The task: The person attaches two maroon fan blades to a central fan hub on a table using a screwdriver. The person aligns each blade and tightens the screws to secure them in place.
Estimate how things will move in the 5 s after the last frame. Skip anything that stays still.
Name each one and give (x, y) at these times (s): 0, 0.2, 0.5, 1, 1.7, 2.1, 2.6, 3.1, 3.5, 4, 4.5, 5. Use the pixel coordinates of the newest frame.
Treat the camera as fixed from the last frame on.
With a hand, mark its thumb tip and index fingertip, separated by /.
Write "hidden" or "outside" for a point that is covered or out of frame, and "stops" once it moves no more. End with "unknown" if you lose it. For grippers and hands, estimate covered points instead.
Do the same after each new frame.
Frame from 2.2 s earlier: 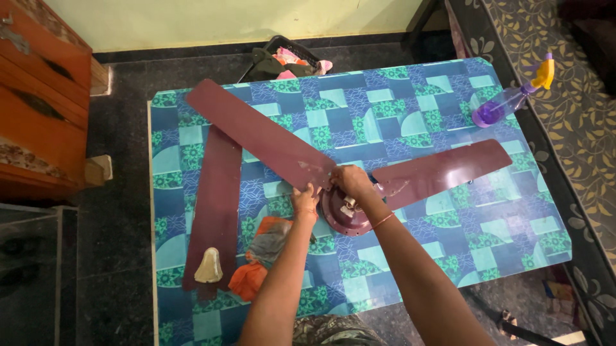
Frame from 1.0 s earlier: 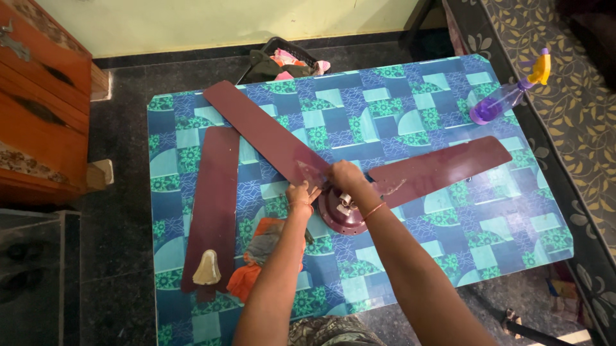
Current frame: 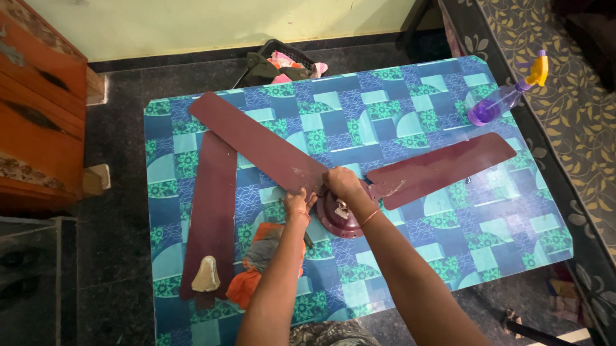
maroon fan blade: (258, 145) (257, 146) (255, 148) (252, 156) (253, 139) (260, 121) (260, 136) (267, 137) (266, 140) (253, 149) stops

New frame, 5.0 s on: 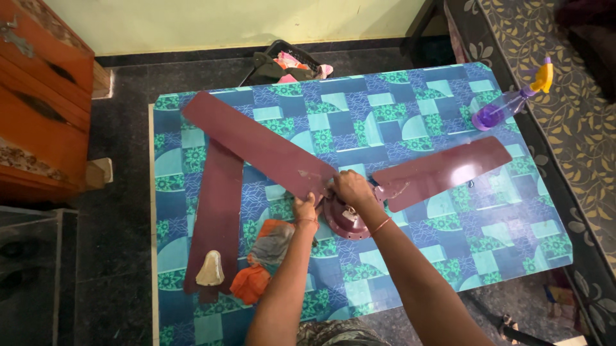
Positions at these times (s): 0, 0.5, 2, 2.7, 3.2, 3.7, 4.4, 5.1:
maroon fan blade: (260, 146) (259, 140) (257, 137) (257, 143) (265, 142) (262, 149) (258, 133) (261, 130)
left hand: (313, 192)/(308, 186) (313, 191)/(308, 184) (308, 182)/(301, 175) (307, 183)/(301, 177) (310, 189)/(303, 181) stops
right hand: (331, 183)/(337, 179) (334, 180)/(338, 179) (344, 176)/(344, 173) (352, 168)/(350, 164) (346, 177)/(345, 173) (342, 173)/(341, 171) (335, 186)/(334, 180) (337, 189)/(332, 185)

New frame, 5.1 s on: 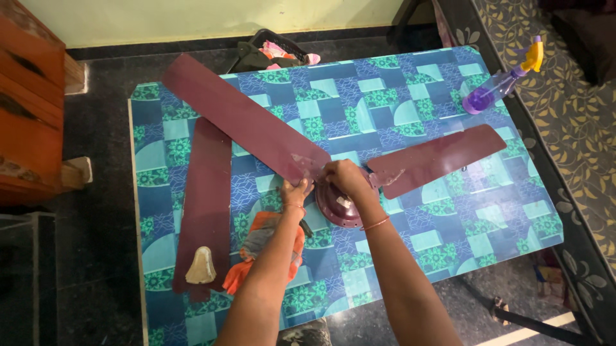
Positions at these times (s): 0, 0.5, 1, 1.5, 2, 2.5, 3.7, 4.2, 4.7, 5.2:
maroon fan blade: (247, 120) (240, 128) stops
right hand: (330, 178)/(325, 174) (325, 182)/(320, 178) (321, 182)/(317, 182) (321, 183)/(313, 179) (322, 182)/(317, 181) (321, 184)/(315, 179) (316, 185)/(321, 179) (319, 185)/(319, 179) (318, 184)/(319, 179) (316, 189)/(319, 178)

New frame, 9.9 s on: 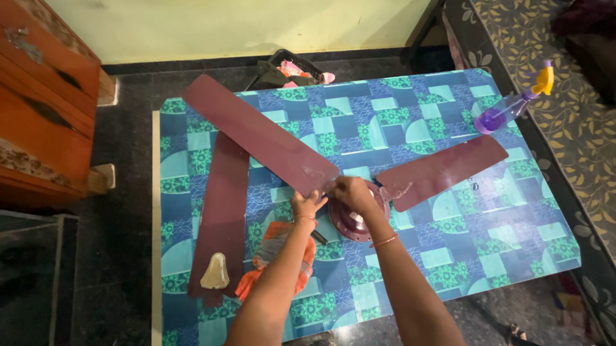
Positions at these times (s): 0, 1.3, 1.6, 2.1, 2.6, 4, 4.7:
maroon fan blade: (262, 136) (288, 93) (287, 86) (282, 88) (297, 107) (307, 93) (308, 82)
left hand: (317, 193)/(309, 183) (344, 165)/(339, 153) (347, 160)/(342, 149) (347, 163)/(340, 151) (352, 164)/(344, 150) (359, 159)/(352, 145) (361, 153)/(354, 139)
right hand: (335, 191)/(334, 186) (399, 162)/(394, 154) (401, 159)/(397, 152) (389, 157)/(382, 152) (384, 165)/(378, 160) (386, 152)/(381, 148) (388, 154)/(382, 150)

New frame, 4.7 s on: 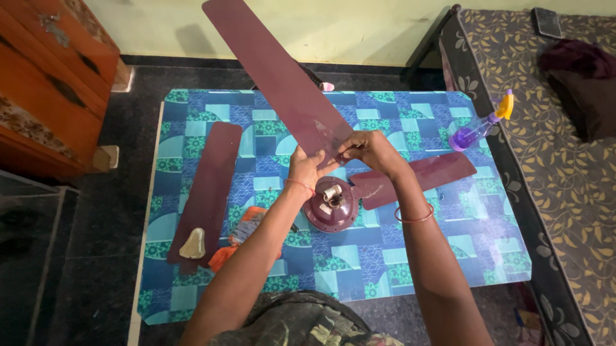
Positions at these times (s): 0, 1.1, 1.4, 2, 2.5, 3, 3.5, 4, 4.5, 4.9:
maroon fan blade: (281, 82) (280, 74) (277, 76) (281, 82) (267, 118) (260, 132) (257, 141) (248, 145) stops
left hand: (323, 152)/(319, 139) (324, 149)/(320, 136) (322, 148)/(319, 134) (323, 149)/(317, 136) (301, 175)/(295, 163) (297, 183)/(291, 175) (297, 186)/(292, 180) stops
right hand: (345, 155)/(341, 151) (348, 149)/(343, 145) (347, 154)/(342, 151) (345, 160)/(340, 156) (320, 181)/(315, 178) (309, 184)/(307, 182) (309, 183)/(306, 182) (309, 185)/(306, 184) (305, 187)/(308, 183) (307, 186)/(303, 180)

